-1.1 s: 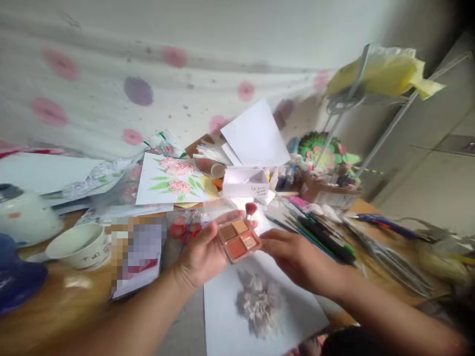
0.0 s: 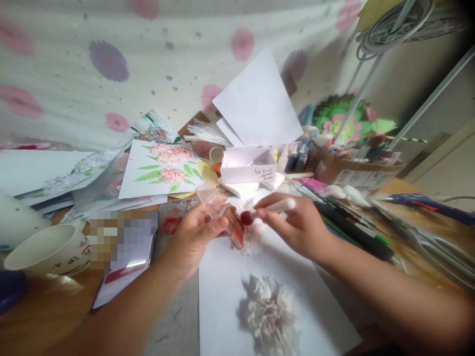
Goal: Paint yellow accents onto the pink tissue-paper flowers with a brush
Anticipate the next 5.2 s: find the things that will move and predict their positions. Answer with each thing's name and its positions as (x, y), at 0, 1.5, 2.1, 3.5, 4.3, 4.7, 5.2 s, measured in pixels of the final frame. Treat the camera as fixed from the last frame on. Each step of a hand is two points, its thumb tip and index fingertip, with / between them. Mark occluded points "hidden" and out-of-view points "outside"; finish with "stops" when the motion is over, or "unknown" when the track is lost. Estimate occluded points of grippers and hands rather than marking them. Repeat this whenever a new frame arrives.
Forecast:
small makeup palette with clear lid: (229, 222) (216, 205) (214, 200) stops
white-handled makeup brush: (267, 211) (235, 186) (236, 184) (234, 191) (235, 189) (236, 191) (231, 196)
left hand: (230, 216)/(231, 201) (211, 195)/(213, 189) (218, 200)/(212, 185) (224, 208)/(216, 186) (223, 206)/(212, 185) (224, 207)/(214, 186) (224, 208)/(215, 189)
right hand: (252, 211)/(252, 220) (226, 184)/(233, 189) (223, 186)/(230, 191) (226, 188)/(235, 195) (224, 186)/(232, 190) (226, 188)/(234, 195) (225, 192)/(236, 198)

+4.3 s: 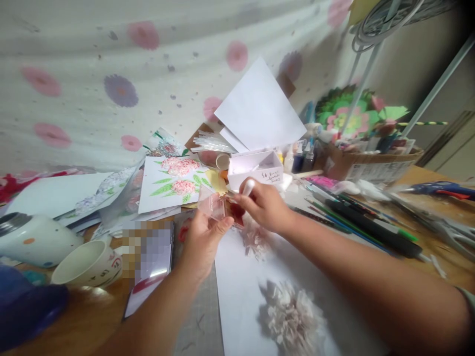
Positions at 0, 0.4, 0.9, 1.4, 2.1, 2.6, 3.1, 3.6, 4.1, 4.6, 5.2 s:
small makeup palette with clear lid: (223, 210) (222, 211) (223, 211) (224, 211) (222, 212) (223, 210) (225, 212) (224, 214) (223, 212) (219, 207) (282, 217)
white-handled makeup brush: (243, 196) (245, 198) (240, 203) (246, 196) (243, 200) (240, 203) (251, 188) (249, 196) (246, 199) (249, 179) (321, 212)
left hand: (233, 215)/(221, 194) (234, 215)/(223, 195) (235, 217)/(224, 198) (236, 217)/(226, 197) (237, 216)/(226, 197) (236, 217)/(225, 198) (237, 219)/(224, 197) (236, 217)/(224, 196) (234, 216)/(223, 197) (226, 209)/(214, 193) (184, 267)/(169, 236)
right hand: (233, 194)/(240, 197) (234, 196)/(243, 203) (234, 200)/(245, 205) (235, 194)/(242, 200) (235, 198)/(244, 205) (235, 202)/(241, 205) (241, 188)/(245, 196) (238, 192)/(246, 200) (235, 195)/(244, 200) (233, 189)/(233, 182) (293, 250)/(304, 228)

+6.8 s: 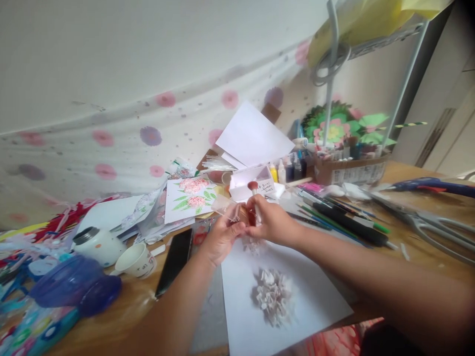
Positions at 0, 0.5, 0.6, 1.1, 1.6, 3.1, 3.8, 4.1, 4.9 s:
small makeup palette with clear lid: (238, 212) (232, 218) (234, 218) (233, 220) (231, 218) (223, 215) stops
white-handled makeup brush: (256, 203) (264, 194) (261, 199) (258, 208) (257, 208) (248, 214) (253, 208) (251, 210) (254, 204)
left hand: (249, 222)/(252, 205) (241, 225)/(241, 208) (244, 227)/(244, 208) (245, 229)/(244, 211) (242, 226)/(239, 208) (239, 224)/(230, 203) (237, 224)/(225, 203) stops
right hand: (239, 220)/(242, 214) (258, 191)/(256, 199) (253, 198)/(254, 206) (248, 211)/(248, 216) (248, 210)/(249, 216) (243, 217)/(243, 219) (250, 210)/(252, 209) (245, 215)/(245, 214) (248, 207)/(249, 210)

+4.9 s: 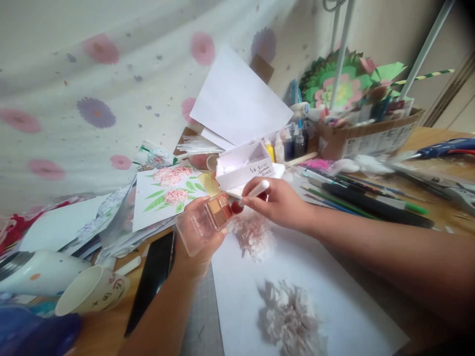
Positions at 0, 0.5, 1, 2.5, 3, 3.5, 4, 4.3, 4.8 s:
white-handled makeup brush: (250, 196) (245, 205) (245, 199) (246, 205) (247, 198) (243, 202) stops
right hand: (241, 201)/(243, 205) (239, 211)/(234, 213) (234, 202)/(236, 206) (234, 206)/(237, 207) (235, 199)/(238, 203) (237, 204)/(240, 208) stops

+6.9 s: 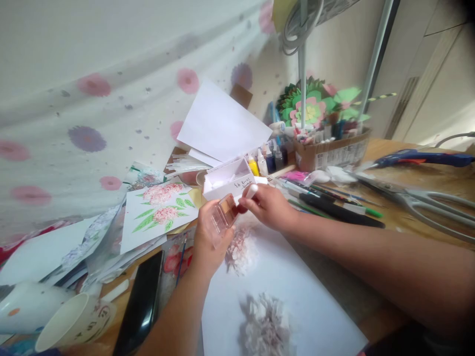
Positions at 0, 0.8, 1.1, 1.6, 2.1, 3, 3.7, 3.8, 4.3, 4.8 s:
small makeup palette with clear lid: (222, 217) (226, 217) (232, 218) (234, 219) (234, 217) (229, 220) (226, 220) stops
left hand: (238, 225)/(221, 201) (238, 227)/(223, 203) (236, 229)/(231, 203) (234, 229)/(231, 204) (235, 226)/(232, 203) (231, 232)/(228, 206) (231, 230)/(223, 208) (231, 228)/(223, 207) (226, 228)/(216, 207) (228, 229)/(217, 207)

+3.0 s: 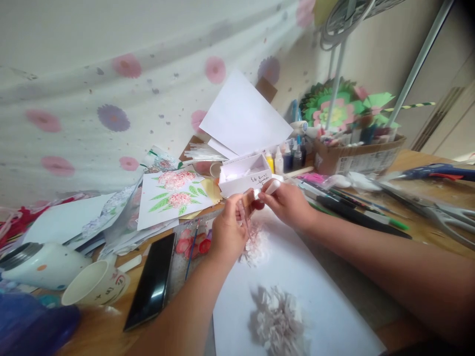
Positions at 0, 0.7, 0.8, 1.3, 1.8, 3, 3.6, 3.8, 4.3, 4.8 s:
left hand: (245, 223)/(247, 197) (246, 221)/(241, 198) (247, 220)/(241, 198) (241, 219)/(234, 196) (242, 220)/(234, 197) (247, 222)/(240, 198) stops

